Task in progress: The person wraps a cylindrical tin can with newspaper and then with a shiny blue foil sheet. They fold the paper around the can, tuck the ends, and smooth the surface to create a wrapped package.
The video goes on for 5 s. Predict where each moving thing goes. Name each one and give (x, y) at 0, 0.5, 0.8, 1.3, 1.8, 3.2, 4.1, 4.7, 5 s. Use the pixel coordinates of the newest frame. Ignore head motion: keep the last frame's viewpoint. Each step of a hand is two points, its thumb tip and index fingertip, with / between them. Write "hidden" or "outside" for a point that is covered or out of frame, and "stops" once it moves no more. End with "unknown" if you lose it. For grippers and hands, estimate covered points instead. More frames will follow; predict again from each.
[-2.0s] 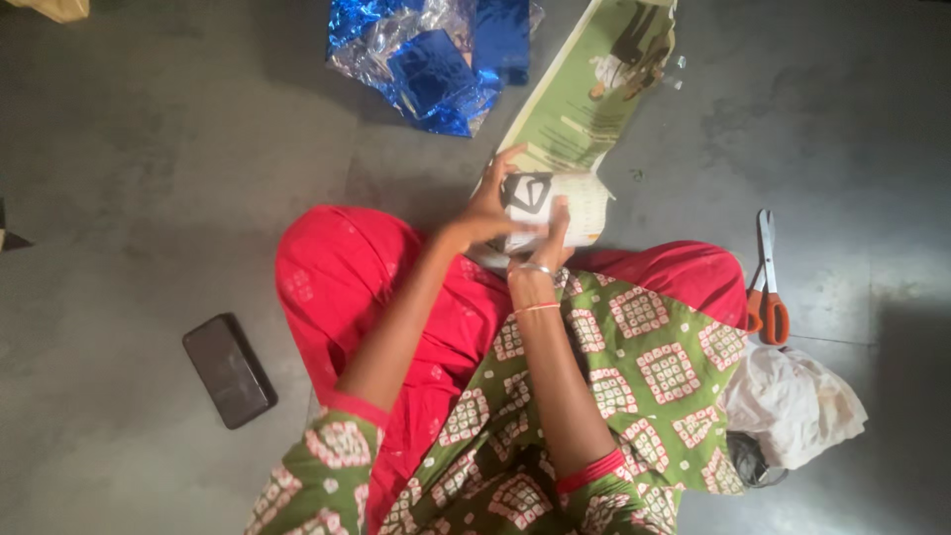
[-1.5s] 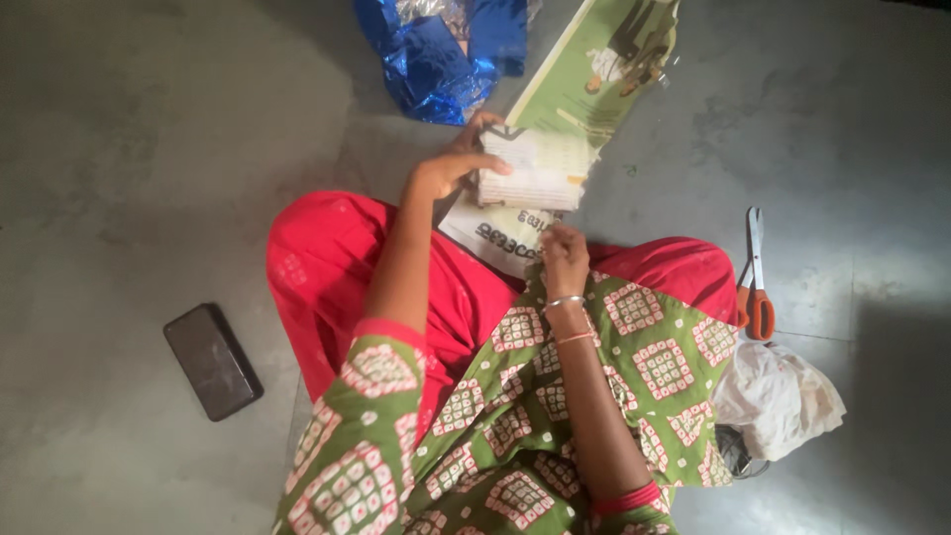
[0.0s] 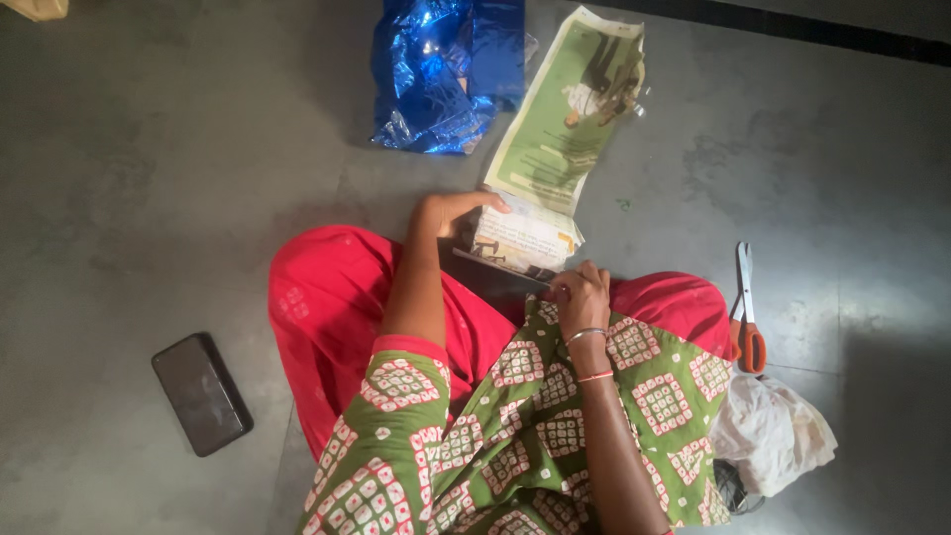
newspaper-covered tin can: (523, 236) (521, 240) (519, 240) (522, 235) (525, 236) (535, 254) (549, 271) stops
green printed newspaper sheet: (562, 137) (559, 140) (564, 139) (565, 136) (559, 153) (545, 175) (578, 177) (562, 182) (561, 190)
left hand: (504, 208)/(505, 209) (503, 210)/(504, 222) (509, 206)/(506, 199) (510, 215)/(516, 200) (520, 230)/(521, 210) (527, 286)/(532, 226) (529, 264)/(537, 248) (534, 260)/(525, 242) (536, 252)/(519, 250)
right hand: (563, 288)/(557, 286) (560, 292)/(556, 292) (559, 285)/(559, 283) (562, 282)/(563, 278) (565, 279)/(567, 277) (576, 279)/(581, 277) (534, 301)/(547, 227) (538, 309)/(538, 238) (539, 307)/(537, 236)

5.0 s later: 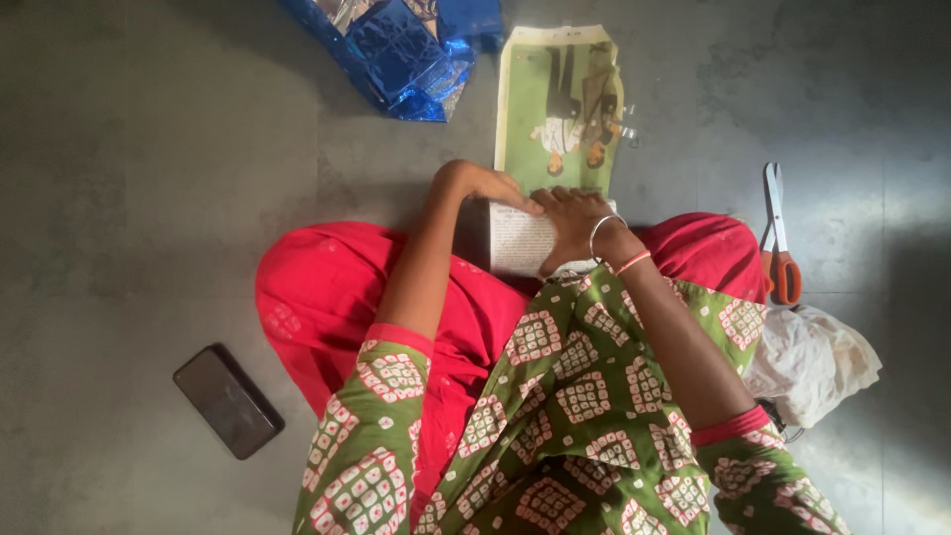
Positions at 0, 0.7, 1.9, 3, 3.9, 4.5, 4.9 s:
newspaper-covered tin can: (550, 238) (544, 241) (544, 238) (546, 228) (548, 188) (536, 185) (531, 169)
green printed newspaper sheet: (556, 141) (541, 149) (542, 152) (543, 155) (537, 140) (522, 151) (521, 149)
left hand: (536, 213)/(519, 209) (526, 207)/(513, 186) (508, 187)/(485, 158) (503, 169)/(497, 184) (519, 217)/(502, 166) (518, 195)/(493, 146) (513, 198)/(501, 156)
right hand: (544, 275)/(536, 195) (549, 264)/(526, 215) (546, 253)/(532, 230) (533, 270)/(522, 190) (543, 234)/(538, 139) (551, 227)/(513, 147) (550, 203)/(508, 146)

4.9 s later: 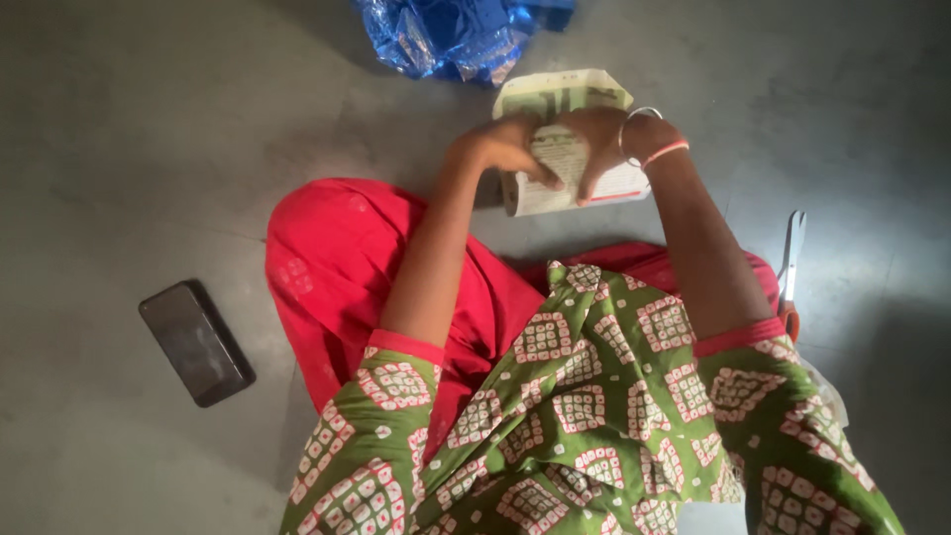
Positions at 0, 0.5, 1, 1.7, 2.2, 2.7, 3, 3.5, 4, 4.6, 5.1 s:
newspaper-covered tin can: (572, 163) (571, 199) (565, 192) (562, 193) (563, 198) (580, 207) (582, 206) (590, 203) (579, 210) (587, 195) (600, 189)
green printed newspaper sheet: (566, 141) (562, 187) (561, 186) (562, 193) (563, 198) (580, 207) (582, 206) (590, 203) (579, 210) (591, 192) (601, 186)
left hand: (552, 188)/(541, 145) (549, 208)/(519, 183) (504, 140)/(506, 131) (520, 143)/(522, 138) (543, 190)/(534, 167) (562, 223)/(567, 202) (567, 226)/(576, 206) (568, 223)/(565, 207) (571, 201)/(546, 158) (586, 200)/(560, 158) (566, 237)/(578, 146)
right hand: (585, 201)/(552, 136) (568, 245)/(546, 163) (572, 238)/(532, 161) (567, 243)/(518, 139) (565, 246)/(538, 159) (574, 248)/(580, 174) (590, 245)/(580, 183) (584, 244)/(598, 198) (584, 254)/(601, 207) (586, 225)/(623, 196) (579, 238)/(627, 173)

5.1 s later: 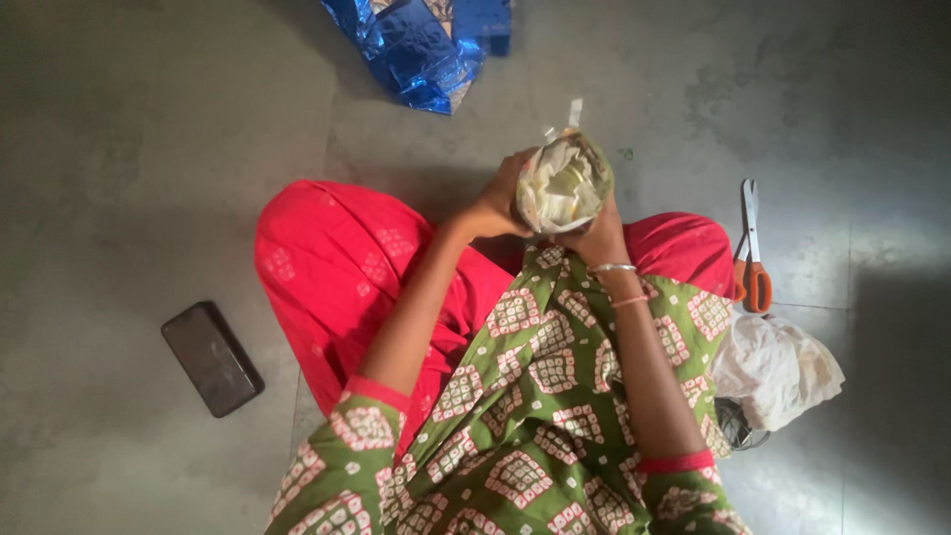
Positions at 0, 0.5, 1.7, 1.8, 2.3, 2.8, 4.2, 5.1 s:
left hand: (536, 235)/(538, 147) (534, 210)/(539, 151) (557, 195)/(547, 151) (556, 196)/(556, 155) (561, 216)/(569, 169) (557, 242)/(567, 170) (565, 244)/(560, 172) (563, 244)/(552, 168)
right hand: (549, 235)/(587, 169) (571, 220)/(589, 179) (567, 215)/(575, 177) (556, 223)/(575, 183) (563, 219)/(577, 198) (595, 209)/(592, 179) (574, 226)/(574, 164) (553, 209)/(578, 162)

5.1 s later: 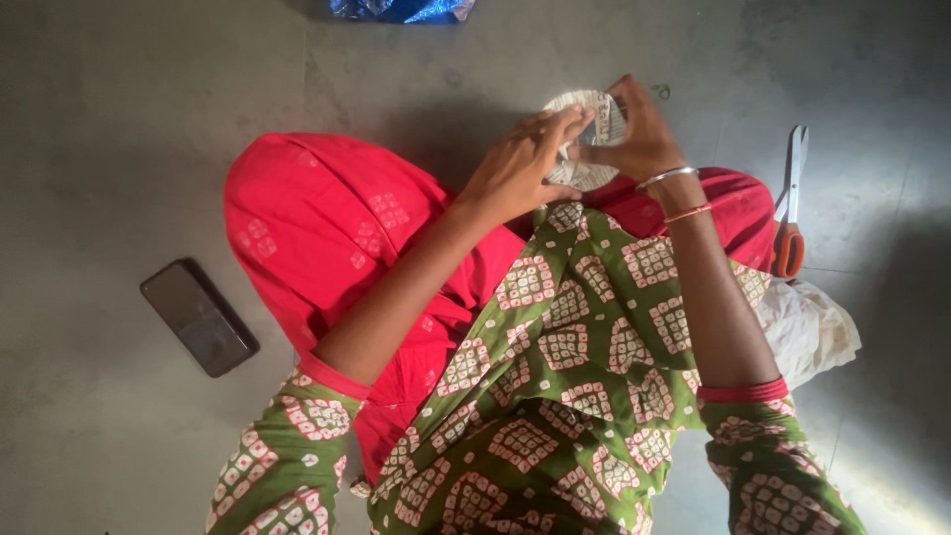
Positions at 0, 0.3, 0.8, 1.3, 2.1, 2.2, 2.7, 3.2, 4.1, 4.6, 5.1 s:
newspaper-covered tin can: (584, 141) (584, 142) (579, 142) (567, 110) (570, 121) (571, 120) (581, 138) (580, 133) (595, 138) (592, 138) (574, 142)
green printed newspaper sheet: (584, 141) (584, 142) (579, 142) (567, 110) (570, 121) (571, 120) (581, 138) (580, 133) (595, 138) (592, 138) (574, 142)
left hand: (578, 198)/(573, 109) (580, 198)/(572, 109) (575, 197)/(582, 111) (595, 150)/(602, 85) (574, 121)/(599, 79) (572, 114)/(591, 68) (573, 135)/(580, 113) (577, 129)/(580, 110) (582, 154)/(575, 112) (579, 155)/(574, 113) (552, 98)/(538, 68)
right hand: (569, 157)/(602, 100) (573, 177)/(603, 97) (602, 168)/(613, 101) outside unknown

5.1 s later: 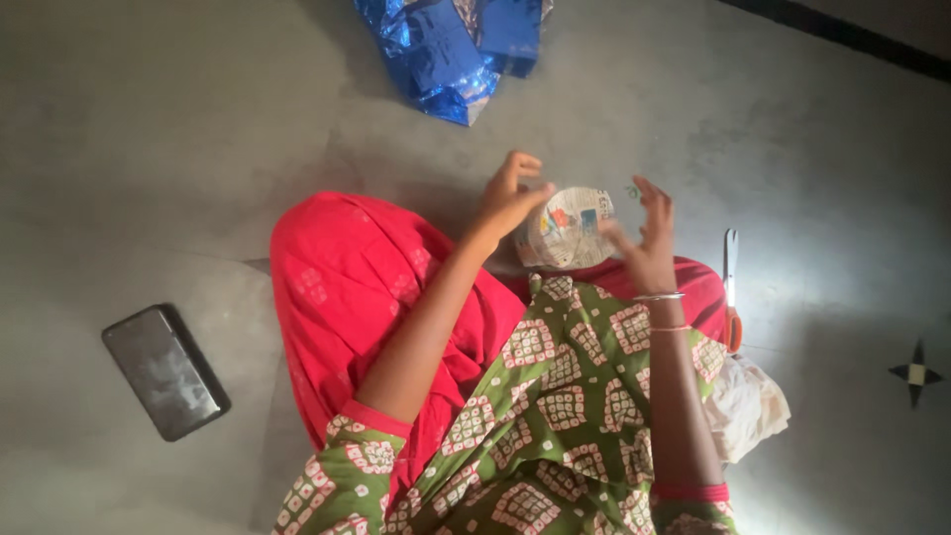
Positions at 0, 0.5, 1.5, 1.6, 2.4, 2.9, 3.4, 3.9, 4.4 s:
newspaper-covered tin can: (568, 229) (559, 231) (619, 213) (626, 214) (617, 214) (592, 158) (560, 171) (550, 180) (531, 192)
green printed newspaper sheet: (568, 229) (559, 231) (619, 213) (626, 214) (617, 214) (596, 158) (576, 179) (550, 193) (530, 208)
left hand: (548, 191)/(536, 165) (511, 179)/(500, 160) (513, 194)/(567, 196) (515, 197)/(567, 203) (509, 202)/(564, 206) (578, 175)/(551, 101) (571, 213)/(568, 121) (541, 167)/(526, 152) (521, 169)/(494, 137)
right hand: (594, 225)/(630, 180) (560, 252)/(593, 184) (600, 267)/(727, 147) (603, 265)/(725, 145) (598, 247)/(712, 137) (590, 230)/(661, 140) (562, 235)/(603, 143) (568, 185)/(583, 170) (573, 190)/(607, 155)

